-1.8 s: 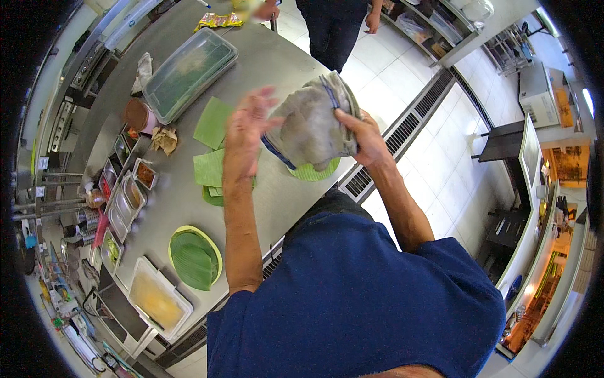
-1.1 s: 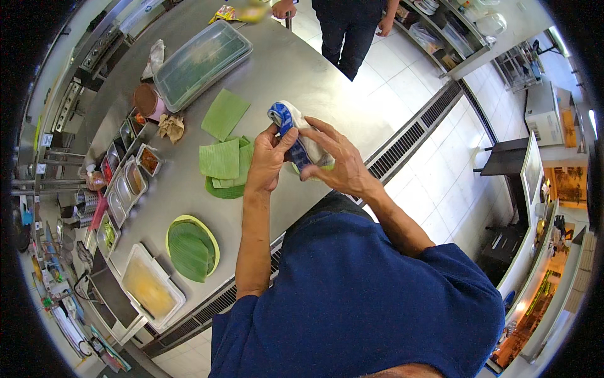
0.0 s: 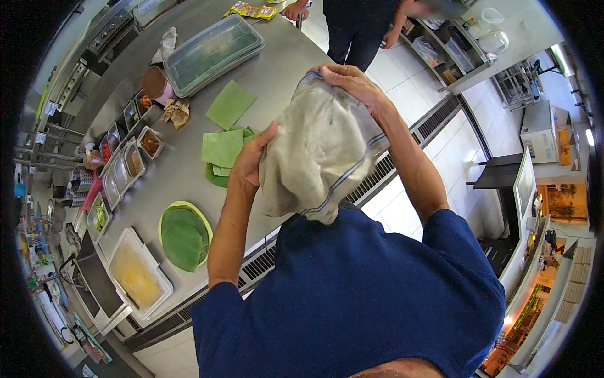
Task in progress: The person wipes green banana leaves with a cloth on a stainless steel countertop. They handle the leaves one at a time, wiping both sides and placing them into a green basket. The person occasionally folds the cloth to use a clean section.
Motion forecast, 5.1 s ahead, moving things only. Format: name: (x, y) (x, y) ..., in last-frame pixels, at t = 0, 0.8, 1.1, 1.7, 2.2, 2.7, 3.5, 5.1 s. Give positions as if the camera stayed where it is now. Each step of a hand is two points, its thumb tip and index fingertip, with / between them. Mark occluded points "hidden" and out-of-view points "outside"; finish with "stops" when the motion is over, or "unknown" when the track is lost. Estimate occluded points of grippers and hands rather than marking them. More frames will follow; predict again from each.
grey cloth with blue stripes: (319, 146) (279, 155) (280, 158) (310, 168) (336, 176) (315, 156) (332, 122) (301, 149)
left hand: (264, 122)/(291, 125) (273, 152)/(276, 125) (271, 149)/(267, 126) (311, 148)/(299, 138) (318, 171)/(310, 170) (318, 192)/(317, 176) (318, 193)/(317, 176) (315, 170)/(304, 168)
right hand: (322, 69)/(313, 75) (299, 173)/(297, 141) (294, 164)/(298, 158) (323, 139)/(332, 116) (337, 166)/(334, 157) (303, 153)/(293, 143) (321, 126)/(322, 115) (291, 151)/(282, 146)

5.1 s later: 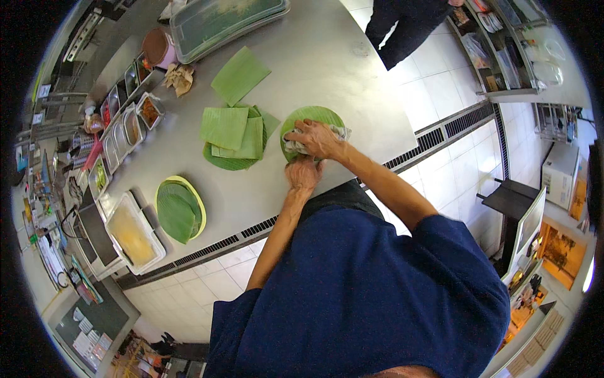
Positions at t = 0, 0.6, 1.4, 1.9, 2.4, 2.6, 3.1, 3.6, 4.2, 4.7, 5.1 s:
grey cloth with blue stripes: (311, 140) (333, 126) (353, 93) (405, 146) (377, 138) (371, 138) (375, 141) (374, 150) (380, 166) (390, 155) (405, 156)
round-cut banana leaf: (312, 130) (312, 130) (310, 130) (304, 137) (131, 234) (175, 208) (182, 206) (178, 208) stops
round-cut banana leaf: hidden hidden hidden hidden hidden hidden (226, 150) (226, 150) (209, 152) (212, 122) (334, 132)
left hand: (323, 162)/(312, 157) (329, 161)/(313, 154) (323, 155)/(310, 153) (291, 146)/(279, 135) (150, 231)/(146, 229) (186, 205)/(178, 210) (176, 229)/(170, 231) (198, 168)/(187, 165) (191, 150)/(189, 150) (184, 145)/(182, 142) (323, 168)/(317, 166)
right hand: (300, 139)/(290, 132) (323, 124)/(315, 113) (347, 83)/(353, 73) (404, 132)/(407, 128) (380, 122)/(383, 118) (374, 123)/(378, 119) (377, 128)/(384, 121) (377, 134)/(382, 131) (383, 152)/(387, 149) (406, 142)/(397, 136) (423, 147)/(413, 138)

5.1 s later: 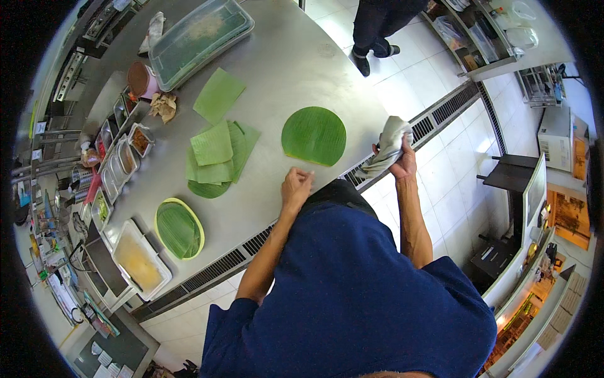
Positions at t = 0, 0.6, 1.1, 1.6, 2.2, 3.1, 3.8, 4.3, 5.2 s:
grey cloth with blue stripes: (388, 146) (311, 141) (323, 145) (326, 142) (382, 142) (306, 125) (330, 90) (402, 162) (354, 130)
round-cut banana leaf: (313, 136) (313, 136) (313, 136) (313, 136) (319, 137) (308, 144) (308, 144) (296, 123) (317, 142)
left hand: (308, 171)/(303, 170) (321, 179)/(319, 164) (323, 180)/(321, 163) (322, 180)/(321, 164) (310, 129)/(322, 117) (318, 167)/(302, 159) (317, 168)/(302, 160) (277, 128)/(255, 119) (318, 184)/(314, 167)
right hand: (404, 133)/(393, 126) (297, 147)/(288, 139) (315, 143)/(306, 132) (330, 140)/(326, 129) (385, 131)/(391, 130) (294, 124)/(285, 118) (328, 90)/(325, 77) (407, 149)/(410, 149) (345, 132)/(351, 122)

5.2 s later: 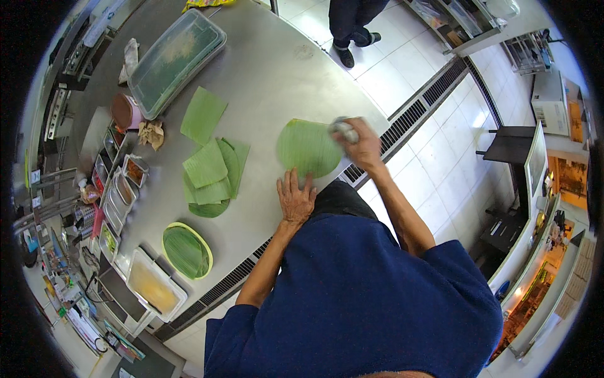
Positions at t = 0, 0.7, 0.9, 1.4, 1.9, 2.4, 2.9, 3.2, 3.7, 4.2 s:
grey cloth with blue stripes: (344, 131) (303, 109) (305, 149) (310, 159) (313, 156) (321, 144) (337, 134) (341, 111) (388, 145) (483, 142)
left hand: (316, 189)/(310, 173) (319, 190)/(314, 173) (320, 193)/(316, 175) (319, 190)/(315, 173) (319, 191)/(314, 173) (319, 192)/(315, 173) (319, 191)/(314, 172) (317, 191)/(312, 173) (313, 132)/(316, 122) (293, 169)/(289, 172)
right hand: (336, 135)/(341, 124) (298, 118)/(290, 107) (304, 148)/(295, 141) (302, 160)/(294, 149) (308, 153)/(301, 143) (323, 146)/(318, 134) (338, 133)/(338, 122) (339, 116)/(338, 103) (394, 121)/(381, 116) (476, 113)/(463, 100)

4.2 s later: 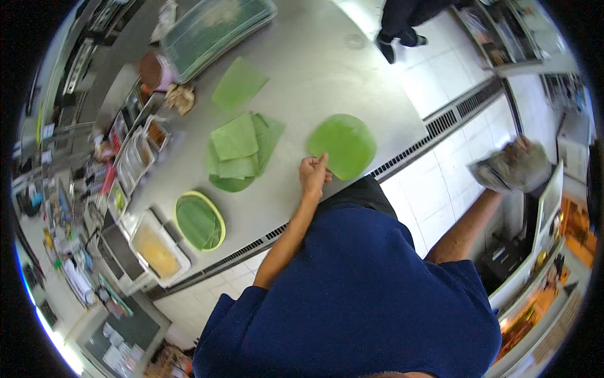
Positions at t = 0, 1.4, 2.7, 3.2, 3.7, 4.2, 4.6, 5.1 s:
grey cloth with blue stripes: (512, 167) (360, 101) (382, 102) (411, 139) (407, 108) (410, 141) (416, 159) (425, 143)
round-cut banana leaf: (342, 146) (342, 144) (342, 144) (344, 142) (166, 232) (199, 224) stops
round-cut banana leaf: (232, 178) (232, 178) (232, 178) (232, 178) (232, 178) (237, 177) (218, 187) (288, 128)
left hand: (322, 157)/(317, 160) (352, 176)/(336, 159) (352, 179)/(335, 162) (321, 139)/(311, 130) (172, 248)/(167, 246) (227, 179)/(209, 176) (206, 190)/(202, 188) (269, 157)/(268, 152)
right hand: (510, 138)/(500, 122) (356, 106)/(356, 94) (382, 106)/(382, 92) (416, 128)/(423, 118) (420, 88)/(417, 87) (422, 124)/(424, 122) (432, 146)/(428, 142) (439, 124)/(424, 117)

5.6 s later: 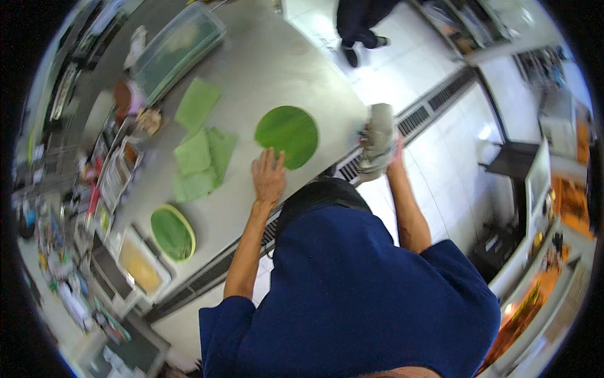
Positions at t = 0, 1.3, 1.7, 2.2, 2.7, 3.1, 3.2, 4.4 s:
grey cloth with blue stripes: (377, 142) (303, 149) (306, 134) (335, 118) (353, 191) (324, 170) (310, 162) (280, 181)
round-cut banana leaf: (287, 137) (296, 140) (296, 140) (296, 140) (305, 133) (267, 160) stops
left hand: (286, 172)/(282, 153) (305, 184)/(301, 165) (304, 182)/(300, 163) (294, 165)/(291, 150) (280, 123)/(271, 121) (280, 159)/(285, 150) (283, 158)/(294, 146) (289, 203)/(270, 136)
right hand: (393, 123)/(372, 119) (300, 153)/(295, 141) (307, 134)/(306, 123) (332, 103)/(333, 98) (363, 168)/(340, 163) (334, 152)/(324, 146) (321, 145)/(313, 140) (313, 156)/(297, 145)

